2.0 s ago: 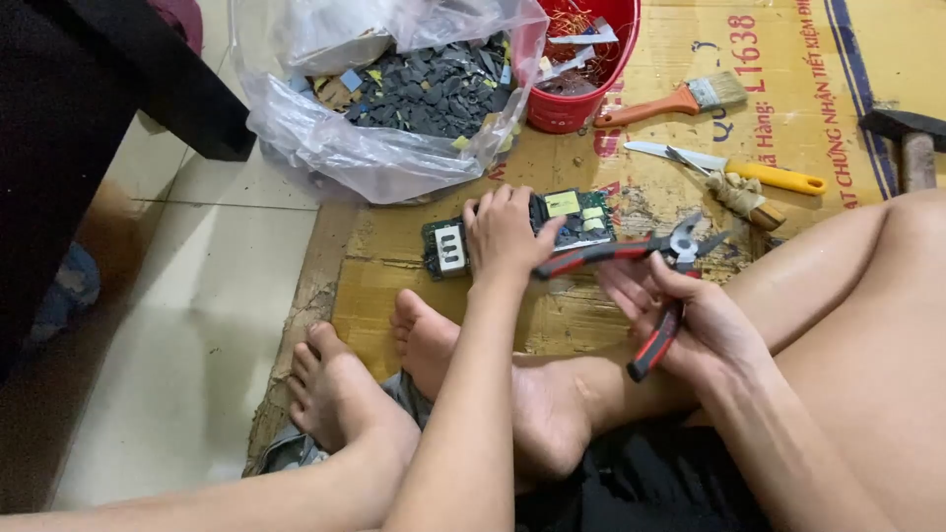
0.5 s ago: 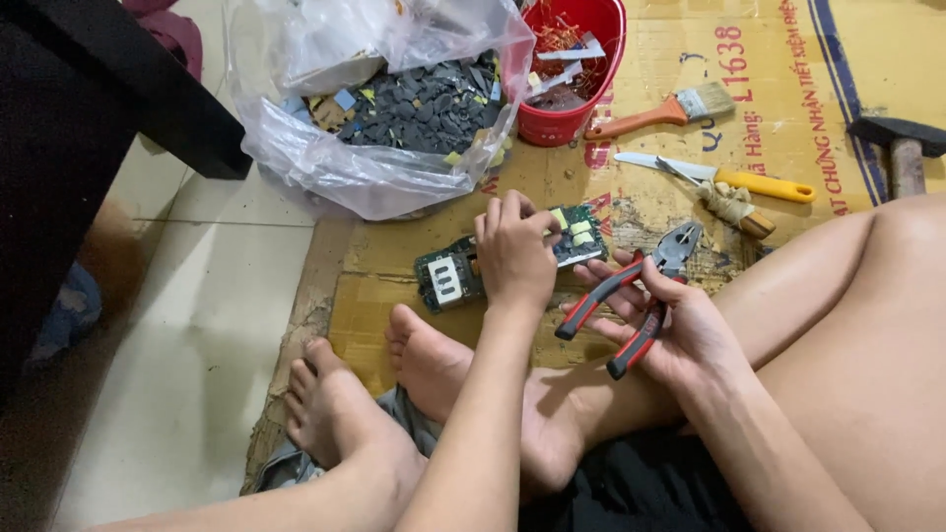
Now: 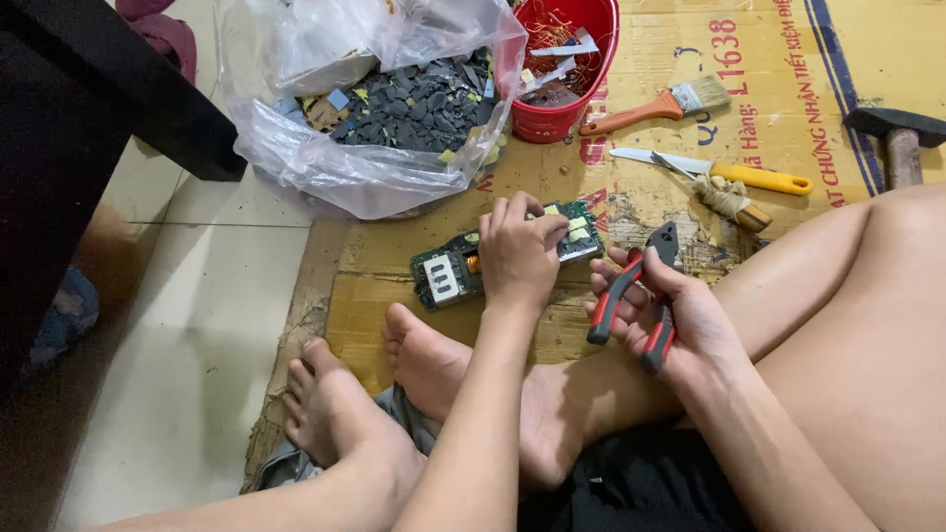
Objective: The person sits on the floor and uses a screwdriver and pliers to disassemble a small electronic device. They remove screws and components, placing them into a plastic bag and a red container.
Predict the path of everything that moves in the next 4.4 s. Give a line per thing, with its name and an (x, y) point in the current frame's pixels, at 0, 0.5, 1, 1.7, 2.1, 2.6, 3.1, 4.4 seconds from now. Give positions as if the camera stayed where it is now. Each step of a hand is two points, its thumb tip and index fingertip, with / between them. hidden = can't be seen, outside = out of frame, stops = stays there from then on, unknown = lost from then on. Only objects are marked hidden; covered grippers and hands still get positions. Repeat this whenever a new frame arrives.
red and black pliers: (641, 287) (645, 285) (638, 288) (648, 225) (640, 260) stops
left hand: (558, 228)/(564, 228) (585, 263)/(569, 215) (587, 263)/(569, 227) (569, 257)/(575, 225) (535, 220)/(530, 212) (555, 213)/(549, 213) (578, 206)/(563, 192) (563, 202)/(567, 199)
right hand: (659, 251)/(625, 250) (649, 250)/(622, 258) (634, 265)/(616, 275) (633, 247)/(676, 250) (727, 201)/(736, 177) (711, 212)/(742, 180) (713, 227)/(735, 204) (713, 213)/(733, 197)

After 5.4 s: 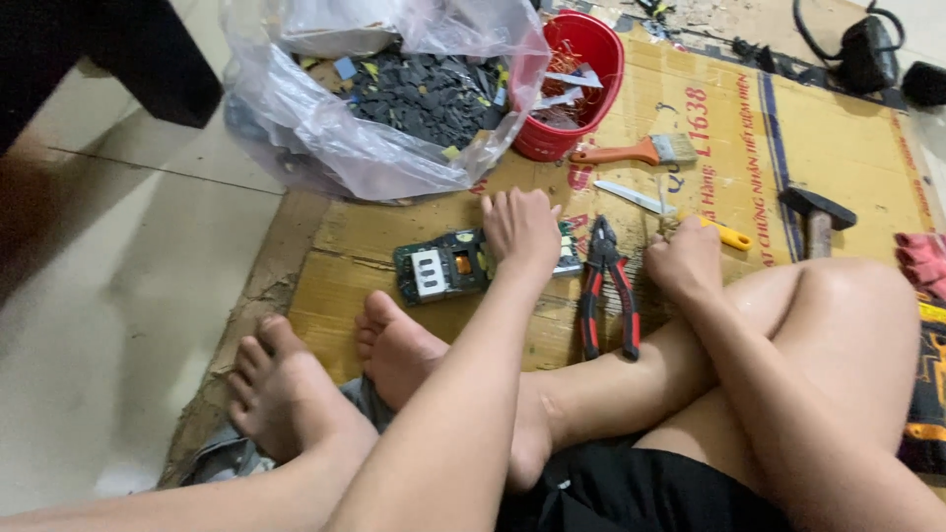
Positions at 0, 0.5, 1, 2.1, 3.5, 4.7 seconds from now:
green circuit board: (486, 262) (488, 272) (493, 278) (493, 283) (494, 284) (483, 267)
screwdriver with wrapped handle: (668, 226) (678, 226) (684, 242) (635, 315) (634, 314) (691, 311)
left hand: (554, 206)/(538, 215) (552, 263)/(516, 235) (568, 288)/(544, 253) (569, 298)/(540, 262) (548, 290)/(542, 270) (565, 265)/(529, 219)
right hand: (657, 239)/(681, 237) (661, 236)/(686, 233) (667, 250)/(676, 250) (626, 340)/(626, 302) (629, 345)/(624, 304) (683, 320)/(703, 313)

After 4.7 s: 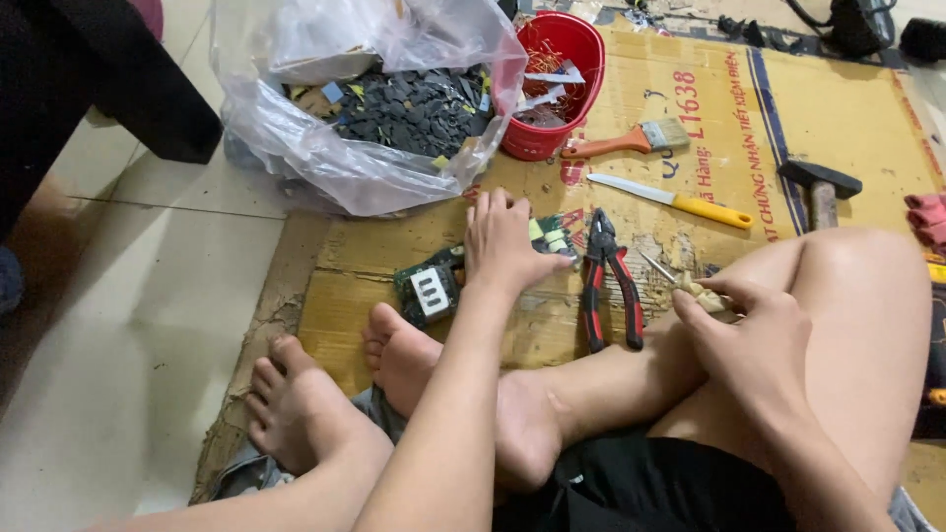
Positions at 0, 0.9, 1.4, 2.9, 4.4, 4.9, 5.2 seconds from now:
red and black pliers: (608, 269) (609, 254) (606, 251) (588, 270) stops
screwdriver with wrapped handle: (692, 290) (719, 263) (713, 256) (656, 278) (573, 309) stops
left hand: (566, 258)/(526, 217) (673, 295)/(664, 295) (654, 294)/(649, 306) (497, 223)/(492, 227) (486, 223)/(486, 239) stops
right hand: (685, 300)/(706, 290) (723, 264)/(710, 285) (716, 260)/(714, 267) (650, 286)/(656, 280) (568, 324)/(565, 300) (567, 316)/(563, 294) (564, 324)/(564, 303)

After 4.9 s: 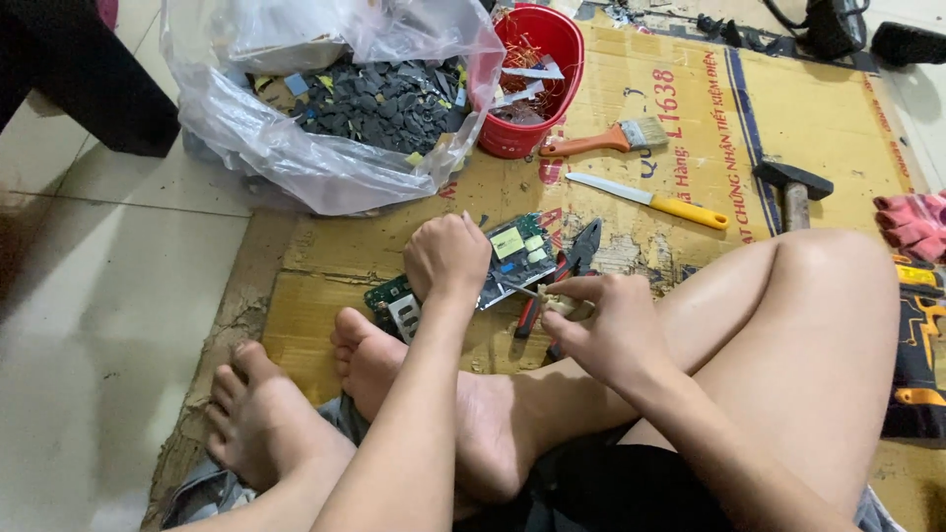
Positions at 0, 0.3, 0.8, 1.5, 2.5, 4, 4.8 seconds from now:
left hand: (463, 218)/(463, 240) (463, 219)/(464, 243) (462, 217)/(466, 243) (454, 221)/(454, 231) (492, 280)/(511, 269) (493, 276)/(511, 265) (497, 269)/(509, 264)
right hand: (549, 317)/(545, 294) (546, 325)/(546, 303) (538, 337)/(541, 315) (539, 326)/(543, 304) stops

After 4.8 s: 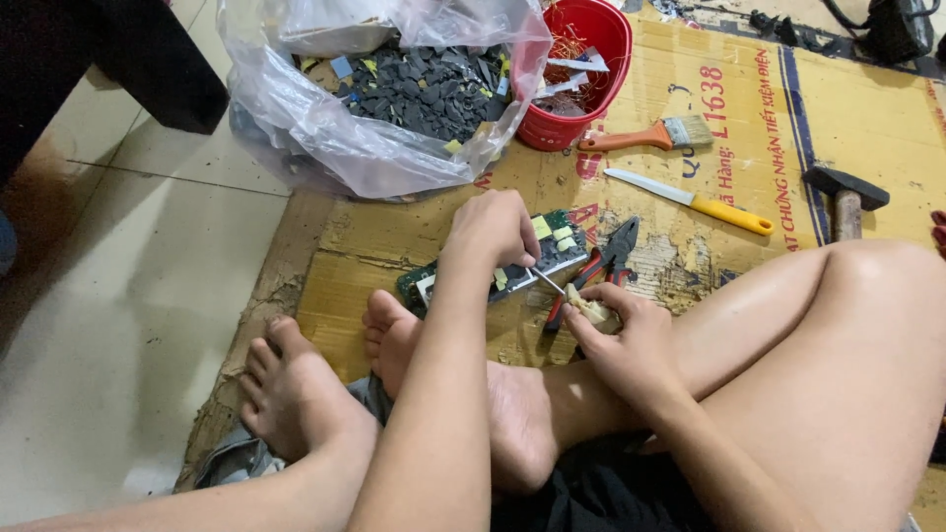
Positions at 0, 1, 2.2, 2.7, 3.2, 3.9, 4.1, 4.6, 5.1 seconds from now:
screwdriver with wrapped handle: (581, 303) (576, 300) (571, 302) (574, 306) (579, 307) (637, 304) (624, 280) (604, 259) (568, 262)
left hand: (527, 260)/(540, 255) (519, 240)/(522, 229) (503, 186)/(500, 189) (525, 226)/(505, 240) (542, 234)/(507, 234) (519, 208)/(511, 227) (517, 214)/(508, 230) (501, 215)/(500, 231) (505, 212)/(501, 227)
right hand: (568, 317)/(574, 301) (563, 314)/(569, 298) (562, 316)/(566, 299) (564, 319)/(566, 300) (567, 324)/(573, 303) (627, 324)/(632, 300) (621, 294)/(618, 275) (601, 266)/(600, 262) (574, 261)/(576, 258)

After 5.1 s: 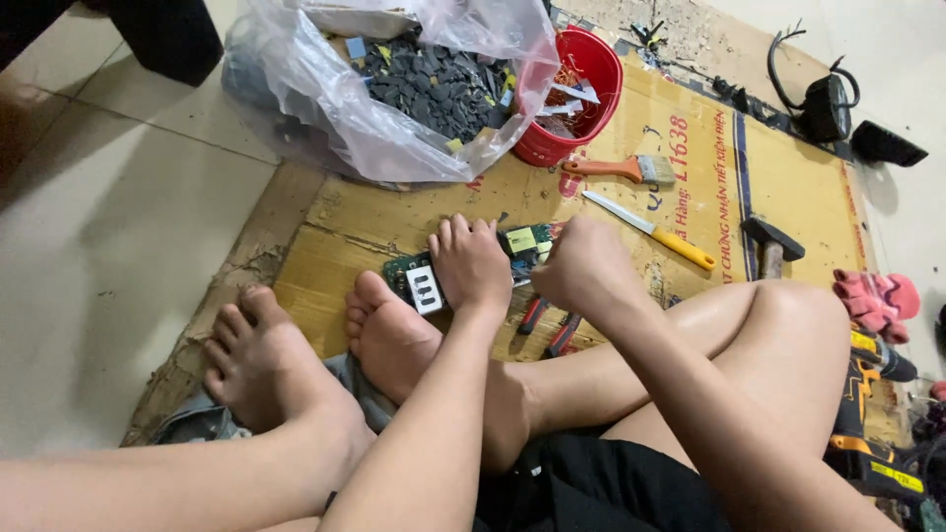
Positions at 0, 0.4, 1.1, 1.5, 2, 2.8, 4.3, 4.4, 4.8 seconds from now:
screwdriver with wrapped handle: (541, 275) (547, 272) (566, 307) (567, 319) (565, 328) (556, 320) stops
left hand: (491, 220)/(483, 233) (492, 222)/(480, 235) (493, 221)/(482, 232) (504, 225)/(494, 235) (541, 270)/(508, 272) (526, 254)/(512, 258) (456, 124)/(467, 144) (441, 106)/(441, 116) (510, 198)/(523, 208)
right hand: (548, 275)/(549, 273) (558, 276)/(551, 283) (562, 313)/(563, 299) (550, 328)/(560, 309) (556, 335)/(565, 315) (545, 332)/(552, 311) (555, 330)/(564, 309) stops

